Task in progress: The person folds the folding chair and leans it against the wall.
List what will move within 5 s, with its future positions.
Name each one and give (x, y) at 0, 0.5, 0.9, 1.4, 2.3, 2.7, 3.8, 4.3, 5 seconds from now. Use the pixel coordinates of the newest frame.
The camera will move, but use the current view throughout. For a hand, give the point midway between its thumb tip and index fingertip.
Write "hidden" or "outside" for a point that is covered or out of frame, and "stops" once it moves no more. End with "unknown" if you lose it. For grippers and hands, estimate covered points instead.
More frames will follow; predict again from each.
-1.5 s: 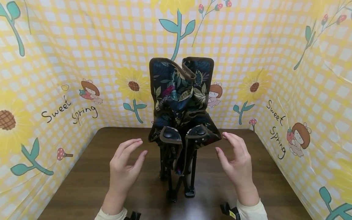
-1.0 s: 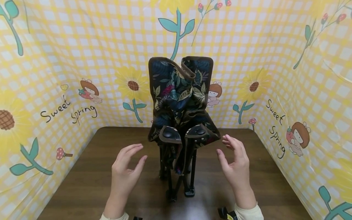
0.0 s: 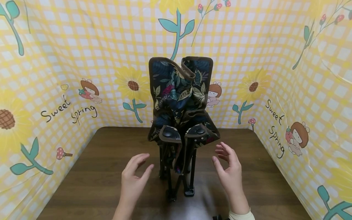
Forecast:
left hand: (146, 160) (151, 164) (154, 165) (157, 168) (160, 173) (161, 175) (165, 177) stops
right hand: (210, 149) (203, 153) (199, 156) (193, 161) (191, 164) (190, 166) (186, 172) (183, 173) (183, 174)

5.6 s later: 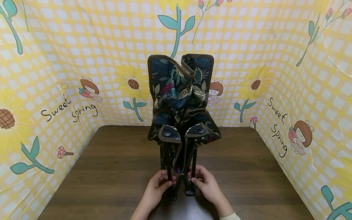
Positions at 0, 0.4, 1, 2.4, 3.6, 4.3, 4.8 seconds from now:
left hand: (167, 176) (167, 176) (166, 175) (164, 173) (163, 168) (163, 166) (163, 165)
right hand: (185, 173) (185, 173) (186, 172) (184, 169) (183, 166) stops

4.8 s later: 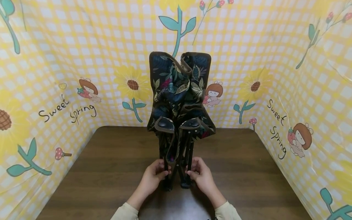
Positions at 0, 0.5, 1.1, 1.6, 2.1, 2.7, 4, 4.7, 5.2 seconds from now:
left hand: (163, 167) (163, 166) (163, 165) (162, 163) (163, 162) (162, 161) (162, 158) stops
right hand: (182, 165) (182, 164) (182, 163) (182, 162) (182, 161) (182, 160) (181, 157) stops

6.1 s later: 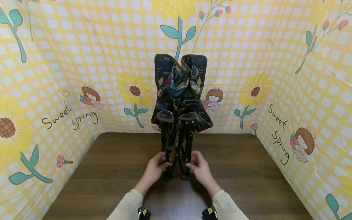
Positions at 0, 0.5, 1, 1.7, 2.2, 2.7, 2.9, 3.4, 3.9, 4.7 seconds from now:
left hand: (164, 159) (163, 158) (163, 158) (163, 157) (163, 155) (163, 154) (163, 154) (163, 152) (163, 151) (163, 149)
right hand: (182, 159) (183, 159) (183, 158) (183, 157) (183, 156) (183, 156) (182, 155) (182, 154) (182, 153) (182, 151)

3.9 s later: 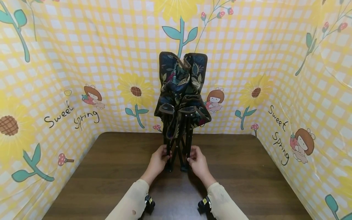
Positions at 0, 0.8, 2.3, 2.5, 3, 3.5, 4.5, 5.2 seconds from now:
left hand: (164, 151) (164, 149) (165, 147) (164, 147) (165, 146) (165, 146) stops
right hand: (183, 153) (183, 151) (182, 148) (183, 148) (182, 147) (183, 146) stops

